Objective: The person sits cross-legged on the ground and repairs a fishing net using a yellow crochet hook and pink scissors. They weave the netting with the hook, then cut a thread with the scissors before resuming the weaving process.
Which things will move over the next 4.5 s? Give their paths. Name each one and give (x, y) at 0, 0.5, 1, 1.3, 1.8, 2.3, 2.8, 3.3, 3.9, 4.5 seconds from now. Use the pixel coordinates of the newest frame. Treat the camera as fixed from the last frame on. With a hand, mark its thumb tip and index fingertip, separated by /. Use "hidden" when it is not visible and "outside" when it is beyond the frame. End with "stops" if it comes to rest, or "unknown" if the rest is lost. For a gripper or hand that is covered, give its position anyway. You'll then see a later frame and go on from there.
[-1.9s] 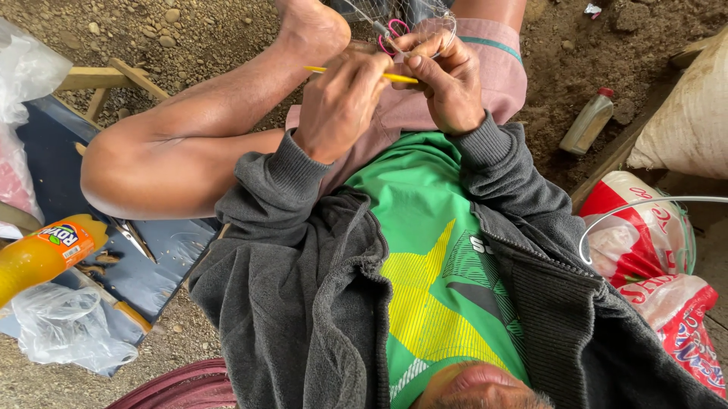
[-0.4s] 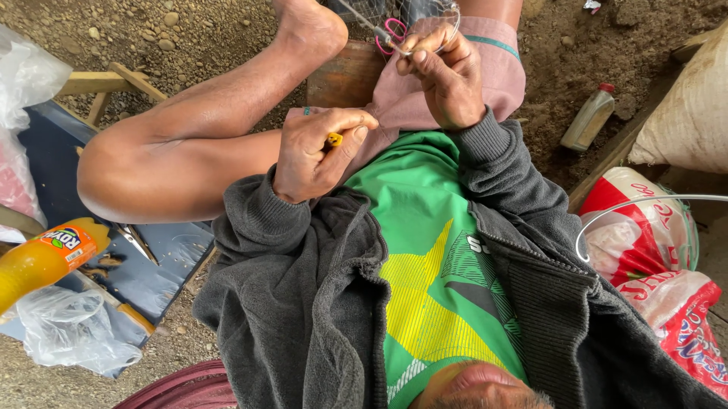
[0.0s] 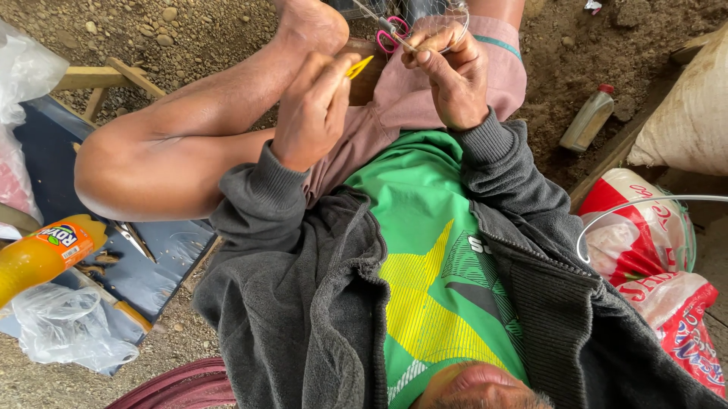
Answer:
yellow netting hook: (355, 69) (397, 51) (407, 46) (397, 56) (354, 42) (340, 61) (344, 59) (364, 68) (330, 70) (388, 132)
left hand: (344, 78)/(356, 55) (389, 52)/(395, 47) (409, 62)/(403, 27) (364, 62)/(372, 33) (341, 45)/(347, 32) (357, 57)/(376, 55) (364, 58)/(382, 52) (390, 83)/(409, 72) (338, 81)/(344, 63) (405, 123)/(412, 121)
right hand: (418, 51)/(424, 57) (421, 52)/(418, 61) (416, 54)/(421, 58) (411, 57)/(413, 61) (413, 61)/(417, 63) (415, 55)/(420, 62) (410, 58)/(415, 63) (408, 63)/(414, 69) (410, 57)/(419, 65) (408, 54)/(415, 62)

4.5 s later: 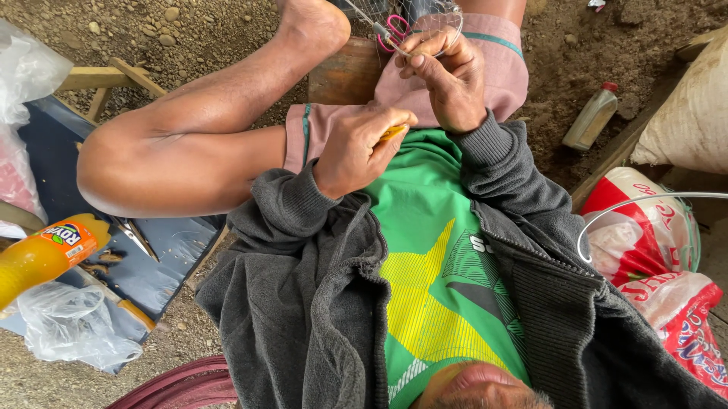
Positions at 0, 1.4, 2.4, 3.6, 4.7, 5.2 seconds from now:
yellow netting hook: (391, 133) (365, 96) (438, 60) (343, 64) (321, 70) (422, 101)
fishing net with white cord: (409, 19) outside outside outside outside outside
left hand: (408, 124)/(415, 122) (388, 94)/(400, 93) (466, 58)/(471, 71) (327, 10)/outside (284, 36)/(298, 28) (422, 58)/(432, 61)
right hand: (412, 55)/(418, 63) (488, 16)/(477, 30) (496, 52)/(486, 69) (411, 100)/(415, 116) (609, 45)/(577, 46) (656, 29)/(628, 34)

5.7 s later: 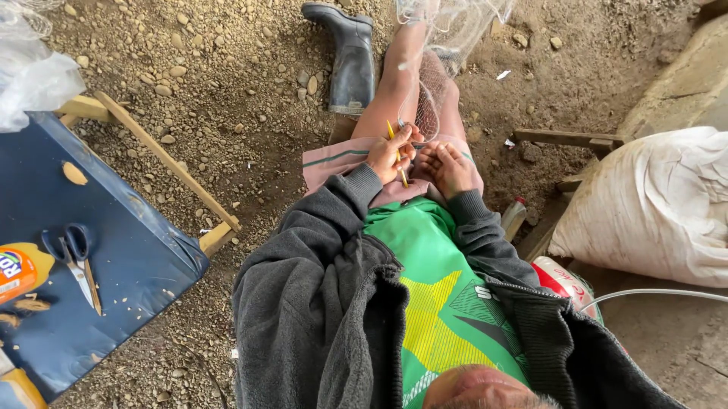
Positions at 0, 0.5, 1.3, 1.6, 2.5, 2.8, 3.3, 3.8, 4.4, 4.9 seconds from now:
yellow netting hook: (397, 153) (401, 153) (403, 149) (403, 148) (402, 140) (403, 139) (405, 136) (409, 137) (395, 132) (380, 139)
fishing net with white cord: (441, 55) (443, 47) (443, 45) (445, 42) (457, 40) (462, 41) (463, 40) (462, 42) (447, 80) (434, 107)
left hand: (410, 123)/(416, 128) (416, 124)/(421, 127) (421, 122)/(425, 125) (422, 123)/(425, 126) (421, 114)/(423, 117) (420, 112)/(423, 117) (428, 126)/(429, 119) (435, 129)/(433, 121) (415, 123)/(411, 119) (396, 124)/(389, 121)
right hand: (438, 142)/(430, 142) (445, 142)/(435, 140) (414, 139)/(415, 126) (422, 132)/(416, 128) (460, 127)/(453, 131) (475, 126)/(466, 131) (476, 123)/(475, 121) (462, 125)/(458, 128) (461, 131)/(456, 131) (452, 138)/(446, 138)

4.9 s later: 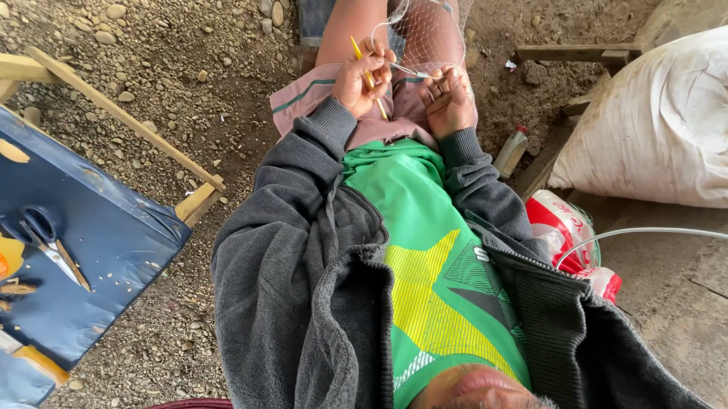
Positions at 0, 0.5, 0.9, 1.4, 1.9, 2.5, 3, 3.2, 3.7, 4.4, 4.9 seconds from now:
yellow netting hook: (369, 78) (366, 81) (372, 84) (365, 34) (368, 43) (371, 55) (336, 65) (327, 67) (310, 72) (371, 71) (372, 66)
pink-handled scissors: hidden hidden hidden (378, 66) hidden hidden (350, 64) (341, 65) (339, 33) (399, 67) (401, 59)
fishing net with white cord: (430, 32) (424, 34) (420, 4) (518, 26) outside outside outside outside outside (450, 20) (452, 22)
left hand: (385, 58)/(377, 55) (382, 59)/(376, 57) (394, 59)/(390, 56) (378, 33)/(380, 37) (394, 31)/(392, 39) (374, 42)/(370, 27) (343, 83)/(328, 73) (340, 81)/(322, 83) (353, 50)/(347, 61) (389, 83)/(384, 56) (382, 75)/(381, 44)
right hand: (451, 68)/(445, 69) (447, 61)/(438, 60) (423, 59)/(424, 55) (535, 47)/(521, 39) (528, 41)/(520, 31) (537, 43)/(551, 21) (543, 44)/(545, 27) (570, 48)/(575, 27) (518, 43)/(529, 11) (454, 52)/(454, 48) (457, 54)/(451, 54)

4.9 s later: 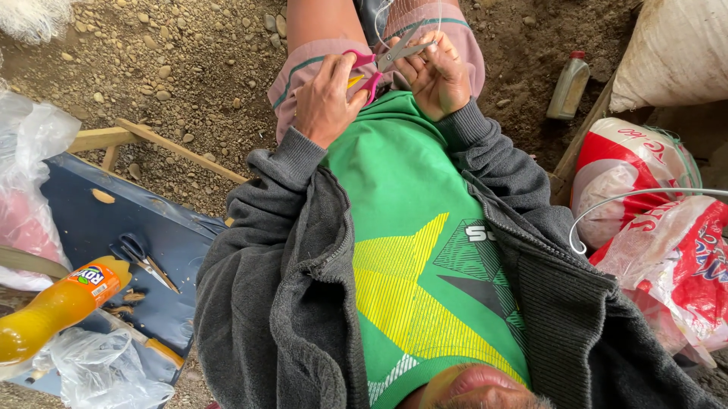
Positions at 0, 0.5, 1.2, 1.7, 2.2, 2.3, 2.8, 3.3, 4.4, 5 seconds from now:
yellow netting hook: (353, 82) (354, 85) (350, 86) (348, 90) (347, 96) (348, 96) (353, 99) (362, 94) (369, 99) (354, 103)
pink-handled scissors: (382, 64) (382, 65) (381, 63) (380, 69) (379, 75) (380, 75) (381, 81) (390, 75) (398, 77) (389, 84)
fishing net with white cord: (412, 16) (405, 19) (405, 13) (408, 14) (418, 14) (418, 13) (424, 7) outside outside (438, 1)
left hand: (366, 87)/(353, 60) (369, 83)/(355, 63) (366, 81)/(360, 74) (366, 93)/(353, 69) (363, 99)/(353, 74) (363, 101)/(353, 75) (374, 101)/(362, 77) (381, 102)/(372, 74) (390, 104)/(382, 74) (372, 105)/(362, 74)
right hand: (427, 45)/(422, 46) (422, 49)/(419, 48) (422, 44)/(418, 45) (412, 52)/(422, 43) (425, 47)/(434, 43) (426, 46)/(434, 44) (434, 37)/(433, 36) (473, 14)/(478, 15) (514, 3)/outside (467, 33)/(450, 22)

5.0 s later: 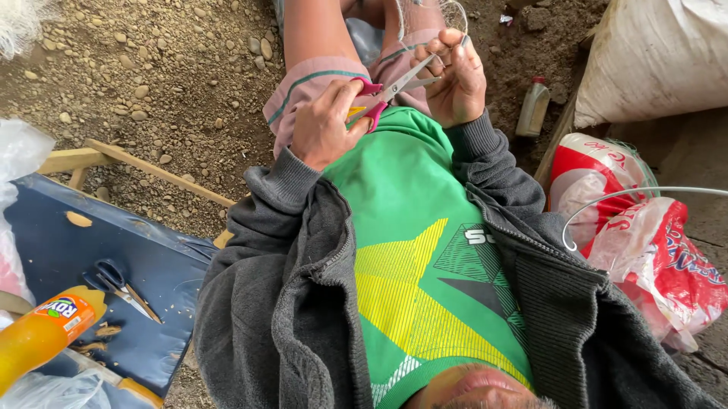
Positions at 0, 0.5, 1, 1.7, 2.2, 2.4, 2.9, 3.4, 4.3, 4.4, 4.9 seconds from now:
yellow netting hook: (354, 111) (354, 110) (343, 109) (342, 109) (342, 107) (343, 107) (345, 106) (345, 104) (340, 106) stops
pink-handled scissors: (386, 94) (384, 92) (381, 91) (378, 91) (376, 91) (376, 89) (377, 89) (377, 86) stops
fishing net with white cord: (432, 18) (431, 19) (436, 22) (437, 23) (437, 26) (436, 26) (433, 28) (430, 29) (425, 32) stops
left hand: (370, 114)/(362, 84) (366, 116)/(359, 87) (357, 116)/(346, 88) (355, 115)/(343, 91) (353, 112)/(339, 90) (353, 113)/(343, 86) (355, 113)/(345, 85) (354, 110)/(343, 84) (345, 106)/(344, 84) stops
right hand: (459, 47)/(443, 38) (449, 52)/(439, 33) (437, 57)/(440, 42) (433, 58)/(438, 44) (428, 59)/(437, 46) (430, 62)/(437, 46) (429, 64)/(435, 47) (425, 63)/(432, 48) (423, 69)/(426, 47) stops

